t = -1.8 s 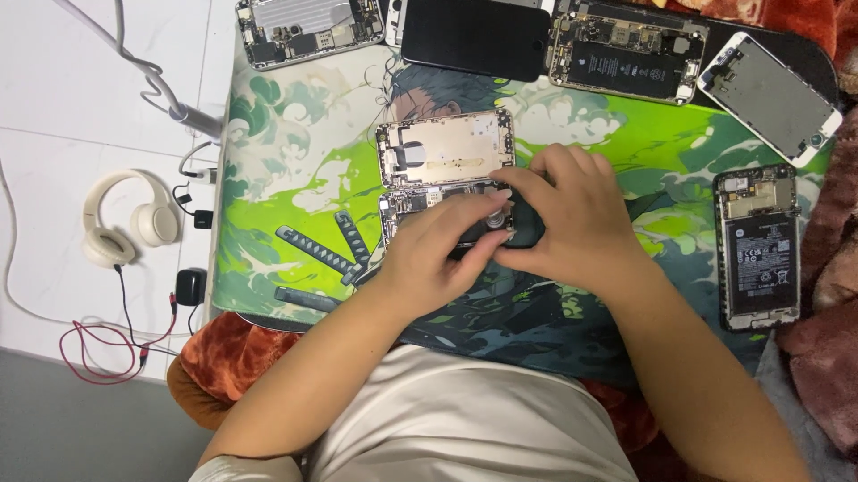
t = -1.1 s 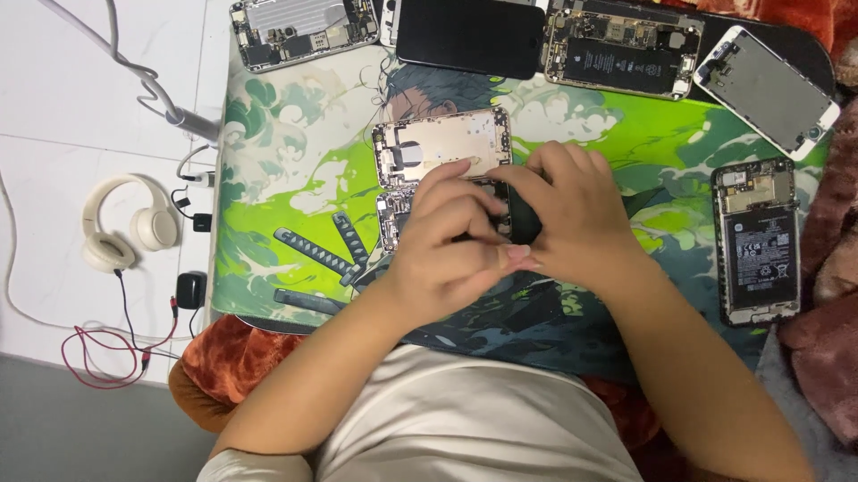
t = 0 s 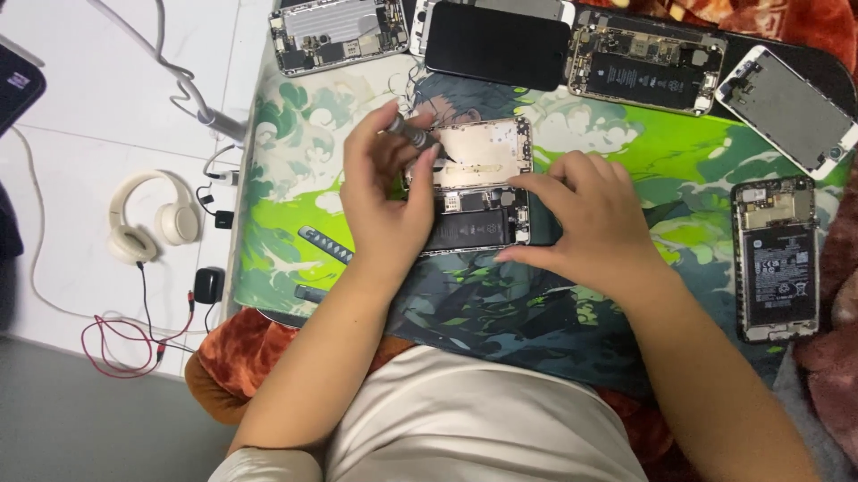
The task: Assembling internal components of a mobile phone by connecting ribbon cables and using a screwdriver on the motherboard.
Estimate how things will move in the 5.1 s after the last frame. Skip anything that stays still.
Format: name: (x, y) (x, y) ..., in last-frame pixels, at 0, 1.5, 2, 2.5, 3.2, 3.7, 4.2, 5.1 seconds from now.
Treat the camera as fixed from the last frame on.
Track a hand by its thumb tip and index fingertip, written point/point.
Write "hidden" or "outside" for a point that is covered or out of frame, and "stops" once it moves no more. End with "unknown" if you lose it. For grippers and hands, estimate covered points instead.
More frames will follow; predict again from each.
small gray screwdriver: (417, 137) (450, 145) (450, 149) (480, 167) (528, 219) (529, 215) (517, 206) (493, 186)
left hand: (430, 153)/(397, 111) (460, 160)/(433, 116) (468, 165)/(426, 120) (491, 184)/(473, 137) (530, 231)/(559, 225) (540, 235)/(567, 207) (505, 225)/(527, 184) (503, 198)/(492, 160)
right hand: (501, 265)/(516, 183) (510, 206)/(515, 181) (505, 185)/(507, 172) (507, 187)/(510, 188) (527, 217)/(535, 207) (525, 215)/(534, 214) (519, 208)/(527, 205) (506, 201)/(510, 201)

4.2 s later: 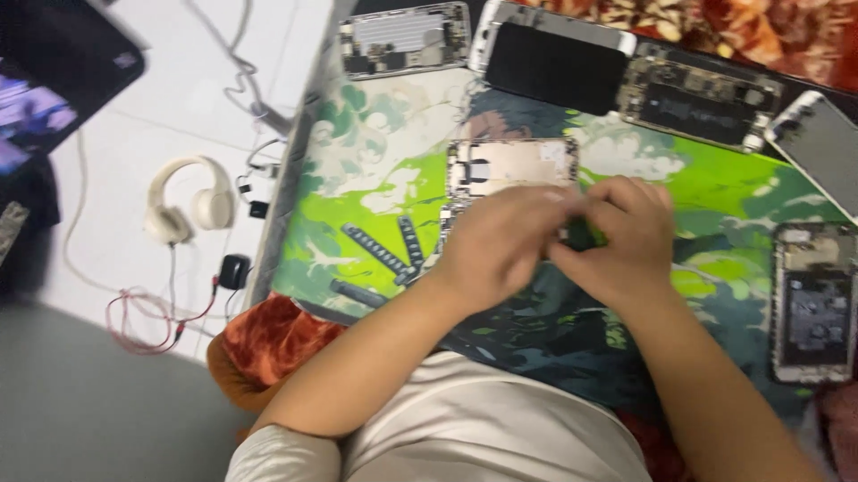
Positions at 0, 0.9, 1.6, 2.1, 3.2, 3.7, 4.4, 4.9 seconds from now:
small gray screwdriver: (566, 222) (547, 201) (536, 198) (528, 196) (538, 206) (539, 205) (540, 212) (545, 216)
left hand: (556, 240)/(582, 202) (554, 214)/(551, 176) (542, 231)/(583, 205) (534, 207)/(516, 164) (542, 218)/(544, 180) (543, 217)/(547, 181) (545, 222)/(538, 185) (556, 226)/(551, 191)
right hand: (559, 225)/(568, 223) (549, 218)/(553, 217) (561, 223)/(565, 224) (546, 226)/(550, 209) (545, 262)/(554, 202) (543, 262)/(554, 201) (553, 235)/(556, 225) (556, 232)/(557, 230)

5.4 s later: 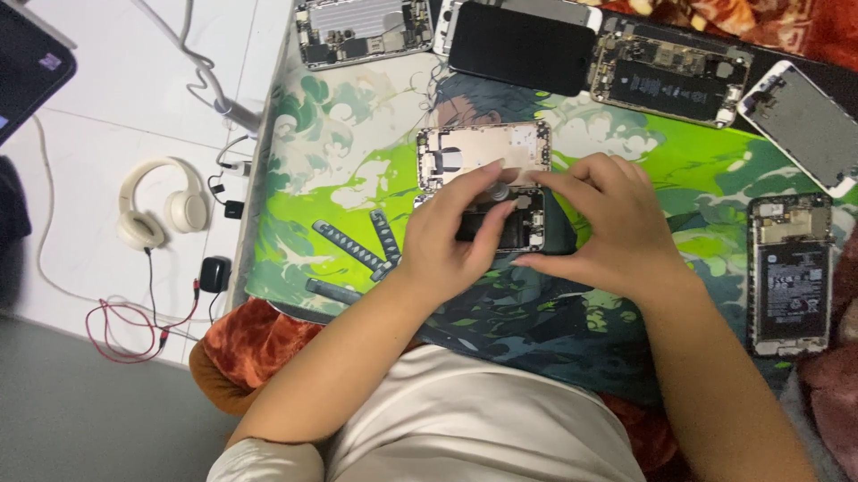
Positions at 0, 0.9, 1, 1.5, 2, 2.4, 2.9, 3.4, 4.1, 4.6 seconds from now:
small gray screwdriver: (499, 191) (505, 192) (508, 193) (516, 195) hidden hidden hidden (484, 134) (513, 178) (509, 177)
left hand: (504, 202)/(497, 166) (512, 203)/(511, 169) (513, 204)/(514, 172) (540, 218)/(540, 218) (533, 212)/(540, 223) (541, 229)/(532, 221) (525, 204)/(533, 172) (488, 154)/(480, 101) (533, 197)/(522, 148) (528, 194)/(515, 148)
right hand: (525, 249)/(530, 178) (525, 246)/(534, 189) (525, 246)/(533, 189) (525, 244)/(534, 190) (526, 239)/(535, 185) (527, 241)/(539, 188) (524, 244)/(535, 189) (521, 240)/(529, 186) (534, 196)/(535, 192) (536, 194)/(536, 192)

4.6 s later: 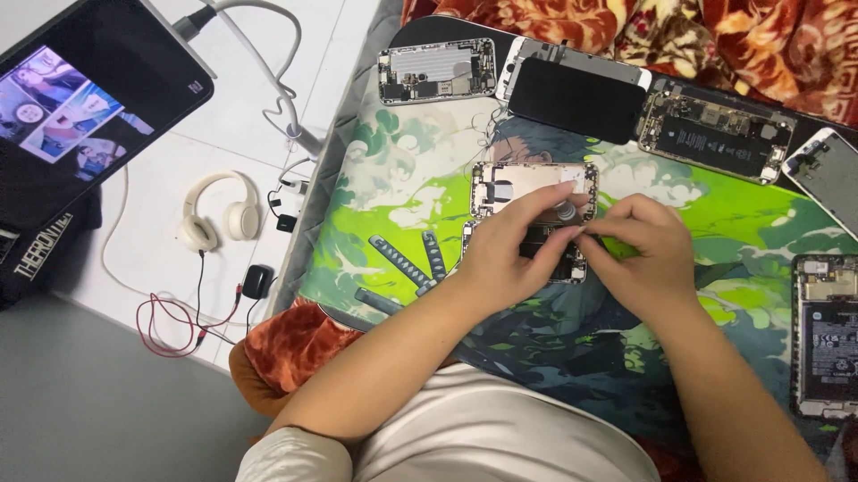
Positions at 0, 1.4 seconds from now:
small gray screwdriver: (566, 212) (520, 188)
left hand: (581, 229)/(575, 186) (533, 206)/(499, 153)
right hand: (582, 232)/(583, 230) (574, 269)/(583, 216)

